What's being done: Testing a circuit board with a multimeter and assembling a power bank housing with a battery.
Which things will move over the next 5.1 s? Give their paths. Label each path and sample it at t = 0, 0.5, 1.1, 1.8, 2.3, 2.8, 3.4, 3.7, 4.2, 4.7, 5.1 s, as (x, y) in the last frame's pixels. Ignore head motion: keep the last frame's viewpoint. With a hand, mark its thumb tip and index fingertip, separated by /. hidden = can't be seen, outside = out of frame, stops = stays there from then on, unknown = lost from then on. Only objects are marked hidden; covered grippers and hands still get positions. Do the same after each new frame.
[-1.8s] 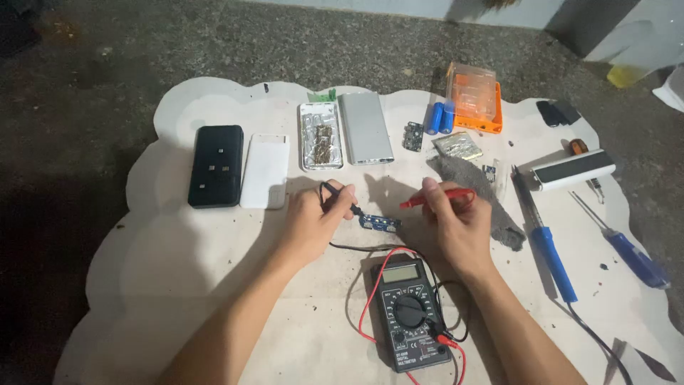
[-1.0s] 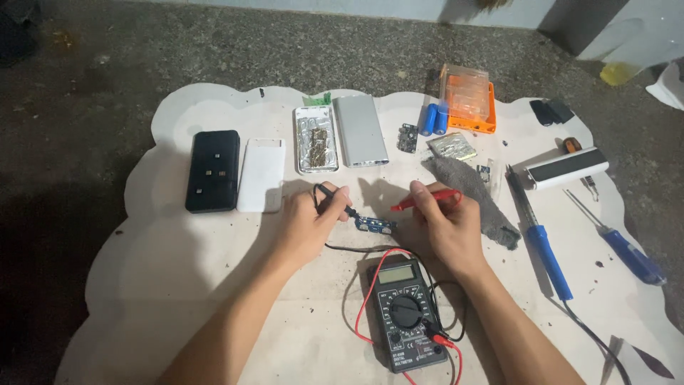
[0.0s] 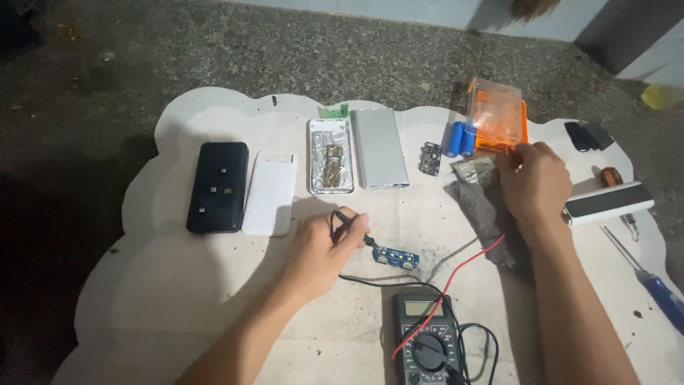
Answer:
black multimeter probe: (353, 227) (341, 237) (345, 248) (346, 251) (345, 252) (345, 252) (354, 269) (357, 272) (360, 262) (348, 243) (352, 244)
red multimeter probe: (510, 153) (436, 231) (435, 246) (440, 246) (447, 251) (448, 254) (445, 249) (446, 248) (435, 248) (450, 236) (452, 234)
thin silver solder wire: hidden (392, 227) (395, 247) (394, 250) (393, 252) (390, 248) (393, 259) (393, 262) (394, 253) (395, 245) (398, 240)
left hand: (363, 220)/(354, 245) (379, 239)/(384, 227) (388, 255)/(391, 252) (386, 255)/(391, 250) (385, 258)/(389, 254) (383, 255)/(387, 248) (388, 264)/(385, 262) (388, 268)/(383, 264) (391, 268)/(380, 267) (389, 254)/(388, 252) (394, 252)/(396, 238)
right hand: (505, 157)/(511, 169) (392, 237)/(395, 248) (392, 255)/(413, 274) (392, 259)/(403, 267) (393, 262)/(400, 268) (398, 256)/(400, 264) (396, 268)/(392, 263) (398, 270)/(394, 269) (397, 259)/(401, 263) (405, 247)/(409, 248) (405, 246)/(418, 256)

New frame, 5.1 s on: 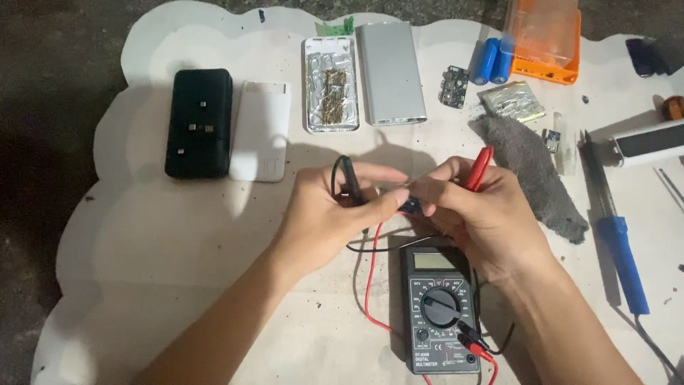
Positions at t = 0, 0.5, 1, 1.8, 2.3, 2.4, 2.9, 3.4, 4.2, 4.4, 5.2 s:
black multimeter probe: (354, 189) (361, 192) (325, 184) (353, 192) (370, 210) (372, 207) (338, 166) (349, 175) (348, 201) (339, 193) (313, 167)
red multimeter probe: (477, 176) (463, 183) (531, 161) (477, 181) (469, 185) (469, 182) (485, 171) (483, 178) (485, 180) (493, 177) (506, 166)
thin silver solder wire: (409, 184) (434, 173) (459, 162) hidden hidden hidden (446, 194) (446, 197) (420, 189) (408, 188) (426, 172)
left hand: (404, 198)/(406, 182) (396, 198)/(402, 202) (352, 157)/(307, 178) (395, 186)/(396, 189) (390, 180)/(389, 186) (388, 174)/(377, 195) (387, 163)/(397, 145) (397, 176)/(399, 179) (400, 193)/(401, 190) (392, 182)/(392, 187) (360, 151)/(362, 159)
right hand: (417, 191)/(433, 202) (412, 205)/(416, 204) (470, 168)/(471, 167) (432, 207)/(429, 204) (430, 221)/(430, 216) (427, 215)/(430, 213) (453, 199)/(462, 191) (459, 210)/(474, 201) (438, 190)/(450, 197) (427, 202)/(415, 198) (446, 191)/(444, 192)

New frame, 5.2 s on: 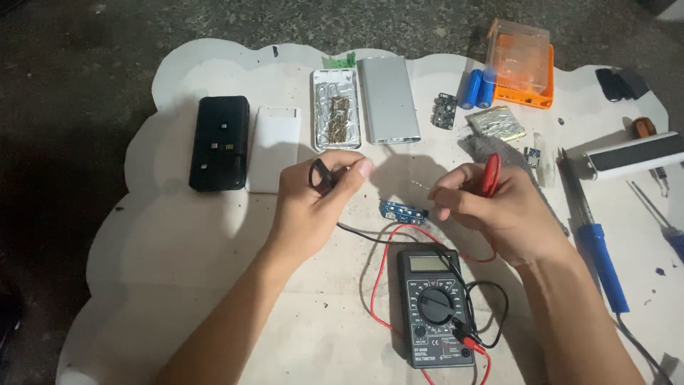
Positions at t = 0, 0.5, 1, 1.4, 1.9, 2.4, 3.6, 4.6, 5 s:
black multimeter probe: (323, 180) (345, 202) (357, 209) (356, 191) (362, 192) (353, 186) (365, 202) (353, 192) (336, 185)
red multimeter probe: (489, 179) (490, 181) (473, 189) (454, 195) (453, 192) (474, 182) (467, 190) (465, 191) (474, 186)
small blue circuit board: (404, 212) (404, 212) (404, 212) (403, 213) (403, 211) (400, 186) (392, 219) (386, 212) (387, 206)
thin silver solder wire: (421, 185) (420, 193) (410, 201) hidden hidden hidden hidden (404, 193) (402, 180)
left hand: (364, 165)/(365, 173) (392, 191)/(391, 187) (400, 201)/(396, 200) (382, 186)/(384, 179) (381, 188)/(386, 185) (387, 178)/(395, 178) (391, 194)/(396, 195) (392, 191)/(395, 184) (377, 174)/(377, 174)
right hand: (439, 201)/(437, 202) (439, 206)/(434, 208) (423, 201)/(442, 227) (420, 211)/(422, 198) (417, 214)/(423, 208) (419, 192)/(427, 193) (409, 212)/(418, 197) (410, 205)/(420, 198) (425, 181)/(432, 208)

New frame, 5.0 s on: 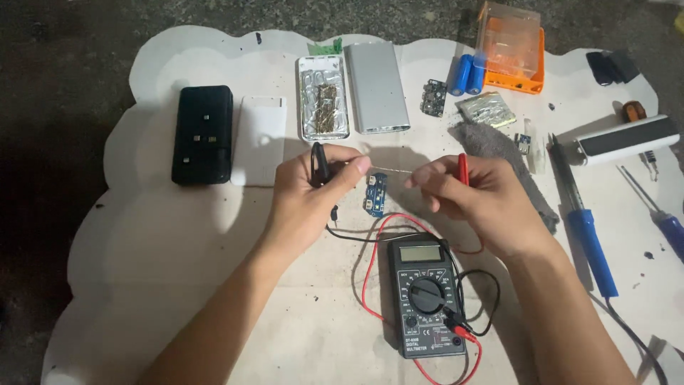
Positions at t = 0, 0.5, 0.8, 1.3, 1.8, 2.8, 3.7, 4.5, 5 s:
black multimeter probe: (324, 176) (324, 178) (337, 186) (329, 181) (327, 181) (334, 184) (342, 188) stops
red multimeter probe: (464, 174) (466, 169) (443, 189) (461, 179) (465, 177) (462, 176) (438, 180) stops
thin silver solder wire: (391, 170) (386, 170) (391, 185) (392, 177) (395, 175) (394, 177) hidden hidden hidden
left hand: (366, 165)/(366, 164) (368, 164)/(370, 164) (376, 183)/(380, 180) (373, 172)/(372, 169) (371, 170)/(372, 155) (378, 173)/(385, 159) (386, 174)/(396, 169) (382, 177)/(391, 179) (378, 174)/(385, 181)
right hand: (414, 170)/(422, 198) (410, 175)/(422, 174) (392, 196)/(396, 184) (407, 179)/(410, 187) (411, 180)/(418, 191) (408, 181)/(414, 192) (390, 201)/(405, 210) (384, 194)/(391, 196) (389, 184)/(393, 186)

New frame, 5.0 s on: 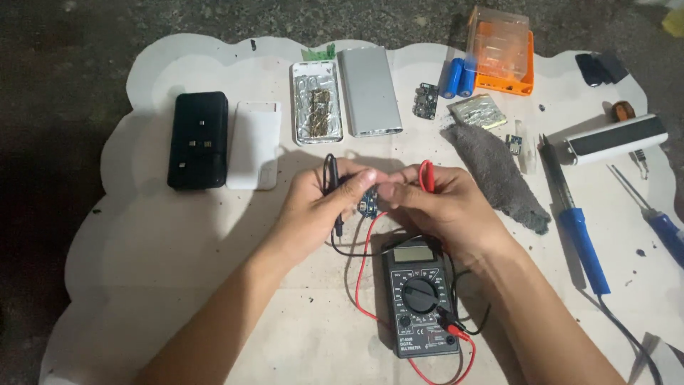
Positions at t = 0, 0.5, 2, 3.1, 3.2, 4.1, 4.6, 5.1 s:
black multimeter probe: (335, 189) (328, 176) (327, 177) (322, 169) (323, 171) (341, 200) (311, 162) (331, 179)
red multimeter probe: (426, 179) (441, 170) (438, 172) (441, 169) (442, 170) (461, 160) (447, 172) (434, 185)
thin silver solder wire: hidden (387, 176) (382, 175) (380, 169) (382, 172) (397, 181) (392, 186) (386, 191)
left hand: (370, 174)/(377, 182) (365, 166)/(358, 180) (359, 171)/(357, 184) (364, 165)/(367, 181) (363, 171)/(370, 182) (378, 212)/(383, 221) (343, 151)/(359, 174) (373, 196)/(375, 205)
right hand: (380, 184)/(385, 186) (399, 174)/(403, 188) (398, 179)/(399, 187) (404, 172)/(408, 182) (404, 174)/(407, 179) (419, 159)/(420, 164) (406, 175)/(410, 184) (398, 194)/(406, 203)

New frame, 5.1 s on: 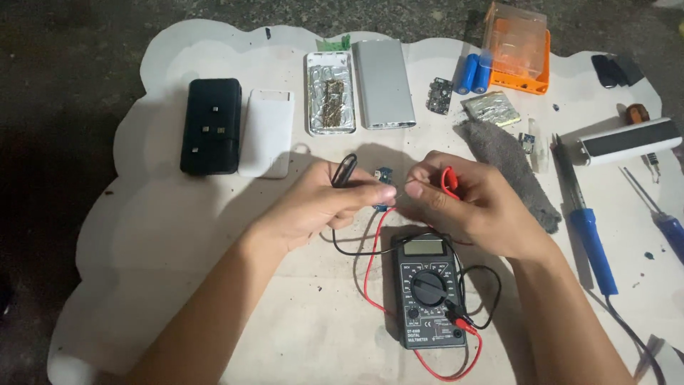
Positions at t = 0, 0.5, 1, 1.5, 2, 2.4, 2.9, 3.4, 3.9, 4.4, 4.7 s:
black multimeter probe: (344, 173) (326, 161) (319, 159) (321, 164) (320, 166) (324, 166) (320, 168) (324, 169) (312, 165) (325, 173) (318, 162)
red multimeter probe: (449, 183) (458, 173) (459, 166) (434, 181) (428, 181) (447, 169) (458, 163) (449, 167) (479, 155) (452, 169) (472, 162)
thin silver solder wire: (400, 187) (370, 158) (363, 150) hidden hidden hidden (383, 157) (389, 162) (378, 156) (390, 160) (405, 159)
left hand: (387, 191)/(387, 201) (377, 175)/(372, 174) (372, 162)/(367, 166) (377, 153)/(374, 157) (373, 153)/(371, 154) (379, 154)/(376, 156) (374, 154)/(372, 157) (380, 159)/(376, 161) (362, 150)/(360, 154) (378, 155)/(377, 162) (374, 154)/(370, 143)
right hand: (412, 190)/(419, 199) (416, 174)/(423, 183) (408, 169)/(415, 176) (391, 192)/(399, 197) (386, 188)/(393, 194) (389, 171)/(397, 180) (408, 160)/(411, 172) (402, 170)/(408, 182) (427, 153)/(430, 161) (394, 178)/(400, 173) (413, 169)/(419, 169)

